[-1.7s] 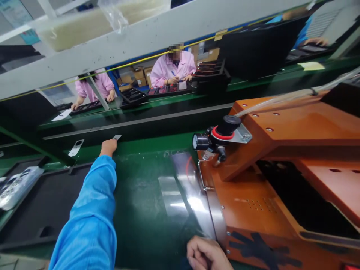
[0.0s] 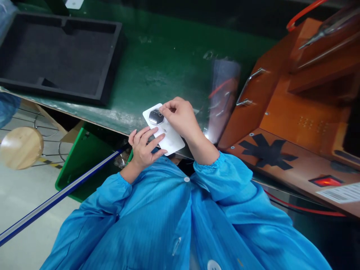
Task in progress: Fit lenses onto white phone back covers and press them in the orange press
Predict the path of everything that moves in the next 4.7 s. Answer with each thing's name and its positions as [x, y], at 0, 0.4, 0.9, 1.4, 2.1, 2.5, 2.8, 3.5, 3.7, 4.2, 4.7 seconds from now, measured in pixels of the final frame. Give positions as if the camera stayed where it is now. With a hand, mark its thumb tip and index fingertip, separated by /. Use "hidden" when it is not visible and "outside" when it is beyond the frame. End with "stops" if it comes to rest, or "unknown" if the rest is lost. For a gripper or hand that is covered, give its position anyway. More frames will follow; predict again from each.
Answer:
white phone back cover: [163, 130] [165, 129] [165, 127] [165, 127] [165, 128] [166, 128] [166, 129] [165, 130] [167, 130] [185, 131] hidden
left hand: [165, 151]/[163, 136] [166, 150]/[164, 135] [167, 150]/[164, 135] [167, 150]/[163, 135] [162, 148]/[163, 135] [161, 146]/[164, 135] [161, 146]/[163, 135] [160, 146]/[163, 135] [161, 146]/[162, 136] [146, 139]/[153, 132] [149, 118]/[152, 120]
right hand: [160, 108]/[163, 115] [159, 107]/[161, 113] [160, 107]/[162, 113] [160, 107]/[161, 112] [160, 109]/[161, 112] [162, 107]/[162, 113] [162, 107]/[163, 113] [177, 92]/[168, 95] [172, 119]/[163, 114] [181, 159]/[166, 153] outside

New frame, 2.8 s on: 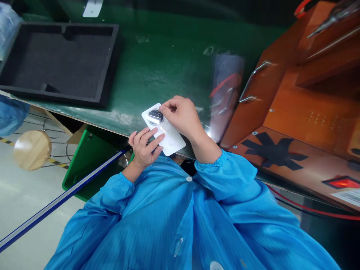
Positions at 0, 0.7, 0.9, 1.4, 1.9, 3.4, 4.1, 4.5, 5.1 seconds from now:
white phone back cover: [163, 130] [163, 131] [163, 131] [168, 133] outside outside stops
small clear plastic film: [198, 109] [198, 109] [198, 109] [198, 109] [198, 109] [198, 109] [198, 109] [198, 109] [172, 106]
left hand: [161, 147]/[163, 135] [160, 147]/[163, 135] [161, 147]/[162, 136] [144, 140]/[152, 133] [147, 120]/[151, 121] [204, 129]/[204, 107] [272, 141]/[267, 90] [189, 81]/[192, 78] [176, 97]/[181, 88]
right hand: [161, 107]/[162, 113] [174, 93]/[166, 95] [169, 120]/[161, 115] [179, 160]/[165, 155] outside outside outside [316, 199]/[328, 202] [179, 132]/[181, 117]

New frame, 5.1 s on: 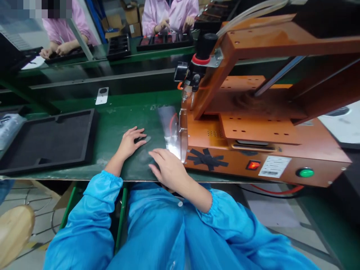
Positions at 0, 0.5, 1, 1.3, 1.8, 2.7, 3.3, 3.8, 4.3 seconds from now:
small clear plastic film: [144, 148] [126, 159] [119, 170] [129, 167] [134, 176] hidden hidden hidden hidden
left hand: [145, 141]/[146, 134] [128, 181]/[132, 186] [122, 175]/[126, 172] [132, 174]/[132, 167] [136, 179]/[140, 176] [93, 195]/[90, 194] [138, 178]/[142, 171] [132, 177]/[134, 178] [129, 110]/[125, 109]
right hand: [150, 166]/[148, 155] [155, 185]/[150, 174] [153, 208]/[146, 198] [142, 201]/[140, 190] [139, 178]/[136, 173] [148, 168]/[146, 170] [144, 178]/[137, 172] [145, 169]/[144, 170] [163, 174]/[161, 178]

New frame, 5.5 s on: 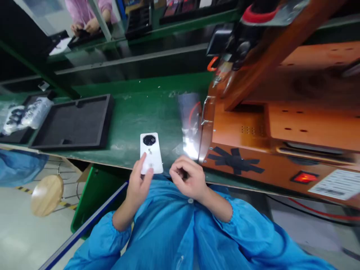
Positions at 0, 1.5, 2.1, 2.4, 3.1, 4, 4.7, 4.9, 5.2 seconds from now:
white phone back cover: [312, 147] [312, 147] [312, 147] [312, 147] [312, 147] [312, 147] [299, 110] [286, 111] [210, 186]
white phone back cover: [151, 153] [161, 158] [161, 158] [161, 158] [160, 158] [169, 171] outside outside [317, 114]
left hand: [150, 169]/[145, 155] [165, 182]/[159, 164] [165, 183]/[158, 165] [165, 182]/[158, 164] [164, 182]/[158, 163] [159, 173]/[164, 168] [292, 112]/[275, 90] [269, 122]/[261, 102] [204, 185]/[197, 186]
right hand: [171, 169]/[172, 174] [156, 142]/[158, 147] [156, 142]/[158, 146] [157, 142]/[158, 146] [156, 143]/[158, 146] [184, 190]/[175, 179] outside outside [327, 139]/[301, 118]

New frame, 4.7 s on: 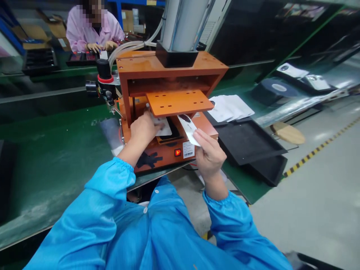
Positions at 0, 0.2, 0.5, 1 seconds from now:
white phone back cover: [161, 124] [151, 127] [144, 189] [156, 187]
white phone back cover: [190, 130] [183, 123] [167, 124] [164, 123]
left hand: [161, 125]/[151, 115] [149, 134]/[143, 124] [133, 193]/[130, 198] [148, 192]/[148, 194]
right hand: [202, 142]/[191, 134] [193, 131]/[181, 125] [176, 134]/[164, 127] [180, 137]/[175, 129]

